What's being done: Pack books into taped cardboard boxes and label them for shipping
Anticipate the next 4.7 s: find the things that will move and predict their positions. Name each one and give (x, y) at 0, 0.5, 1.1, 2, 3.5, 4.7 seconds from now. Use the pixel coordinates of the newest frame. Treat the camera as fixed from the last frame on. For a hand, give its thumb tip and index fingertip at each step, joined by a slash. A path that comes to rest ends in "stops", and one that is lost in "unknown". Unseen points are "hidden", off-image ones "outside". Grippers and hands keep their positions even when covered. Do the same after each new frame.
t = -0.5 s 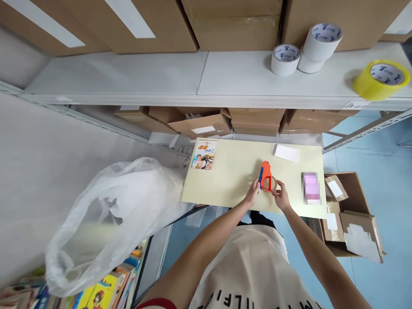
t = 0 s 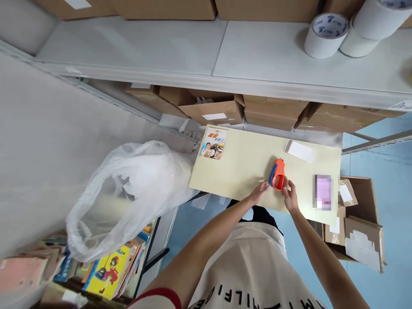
translucent white wrapping sheet: hidden hidden hidden outside (233, 179) (230, 180)
left hand: (271, 185)/(271, 181) (212, 203)/(214, 193) (137, 182)/(138, 178) (8, 262)/(1, 221) (227, 190)/(224, 174) (203, 151)/(204, 150)

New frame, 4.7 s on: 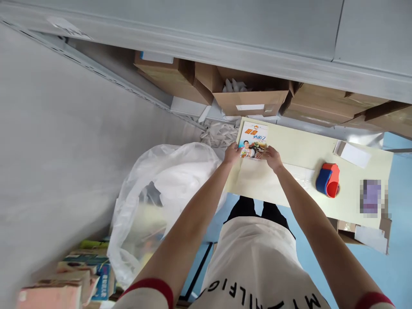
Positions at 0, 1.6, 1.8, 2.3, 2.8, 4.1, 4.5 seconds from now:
small book with colorful cover: (254, 141) (297, 185) (298, 186) (306, 185) (284, 178) (299, 178) (282, 173)
translucent white wrapping sheet: (277, 181) (277, 181) (277, 181) (283, 185) (277, 178) (298, 179) (283, 173)
left hand: (242, 149)/(242, 147) (282, 196)/(285, 183) (282, 196)/(285, 183) (310, 200)/(308, 189) (272, 186)/(274, 182) (293, 184)/(293, 177) (271, 175)/(269, 169)

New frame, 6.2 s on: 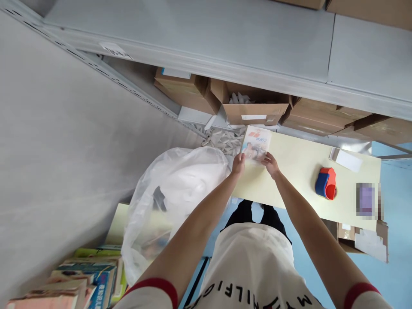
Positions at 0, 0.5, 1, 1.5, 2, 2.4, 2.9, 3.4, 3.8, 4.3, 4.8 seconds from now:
small cardboard box with white labels: hidden hidden outside outside outside outside outside outside (316, 236) (309, 201) (303, 202)
left hand: (244, 153)/(246, 156) (253, 175)/(249, 171) unknown
right hand: (261, 161)/(263, 152) (281, 176)/(280, 171) (265, 219)/(261, 208) outside outside unknown

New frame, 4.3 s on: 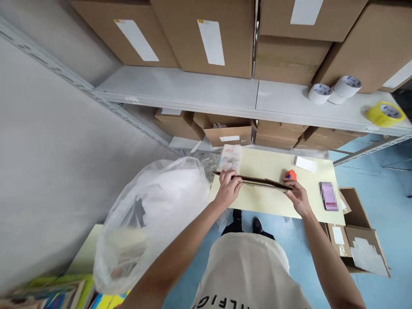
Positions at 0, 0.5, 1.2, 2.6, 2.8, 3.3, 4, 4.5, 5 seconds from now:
small cardboard box with white labels: (256, 181) (254, 184) (262, 178) (263, 179) (263, 180) (265, 180) (263, 179) (265, 180) (266, 175)
left hand: (241, 180)/(242, 182) (242, 181)/(244, 186) (240, 174)/(237, 162) (245, 182)/(236, 161) (245, 184)/(245, 167) (248, 179)/(247, 165) (246, 176)/(245, 164) (258, 190)/(258, 175) (259, 188)/(255, 173)
right hand: (287, 188)/(285, 184) (278, 189)/(275, 186) (286, 180)/(286, 181) (279, 187)/(292, 166) (280, 187)/(283, 173) (282, 182)/(284, 170) (279, 179)/(280, 170) (277, 186)/(278, 176) (287, 182)/(287, 177)

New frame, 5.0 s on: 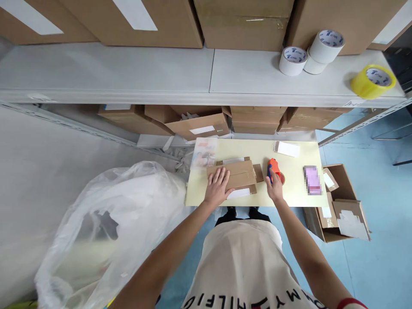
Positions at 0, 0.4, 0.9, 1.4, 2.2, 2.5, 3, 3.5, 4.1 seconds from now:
orange and blue tape dispenser: (275, 171) (273, 169) (233, 185) (232, 189) (222, 192) (226, 192) (240, 188) (272, 182) (283, 178)
small cardboard box with white labels: (236, 176) (238, 179) (236, 192) (221, 200) (221, 200) (225, 201) (231, 195) (233, 181) (245, 173)
left hand: (234, 187)/(230, 171) (236, 188)/(234, 172) (245, 197)/(246, 181) (237, 172)/(241, 174) (232, 183)/(235, 185) (234, 189)/(227, 172) (241, 201)/(244, 169) (226, 199)/(228, 169) (257, 199)/(254, 173)
right hand: (265, 177)/(267, 170) (274, 175)/(275, 175) (256, 167)/(268, 176) (257, 172)/(269, 181) (249, 176)/(262, 185) (249, 176)/(262, 185) (256, 176)/(266, 185) (280, 175)/(289, 184) (281, 176)/(290, 185)

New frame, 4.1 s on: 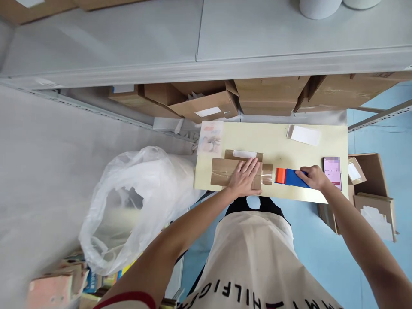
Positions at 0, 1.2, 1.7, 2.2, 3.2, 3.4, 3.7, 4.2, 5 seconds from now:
orange and blue tape dispenser: (290, 177) (299, 174) (302, 178) stops
small cardboard box with white labels: (237, 173) (223, 202) (188, 226) (202, 208) (203, 215) (208, 203) (204, 207) (210, 189) (171, 183)
left hand: (261, 192)/(259, 163) (231, 178)/(226, 160) (211, 186)/(213, 168) (221, 161)/(226, 157) (213, 168)/(214, 167) (213, 164)/(212, 156) (222, 171)/(219, 173) (231, 190)/(222, 159) (217, 171)/(217, 158)
right hand: (291, 170)/(300, 180) (297, 184)/(295, 180) (252, 188)/(257, 171) (260, 164)/(265, 157) (280, 177)/(283, 167) (281, 172)/(287, 161) (271, 178)/(271, 178) (255, 189)/(274, 165) unknown

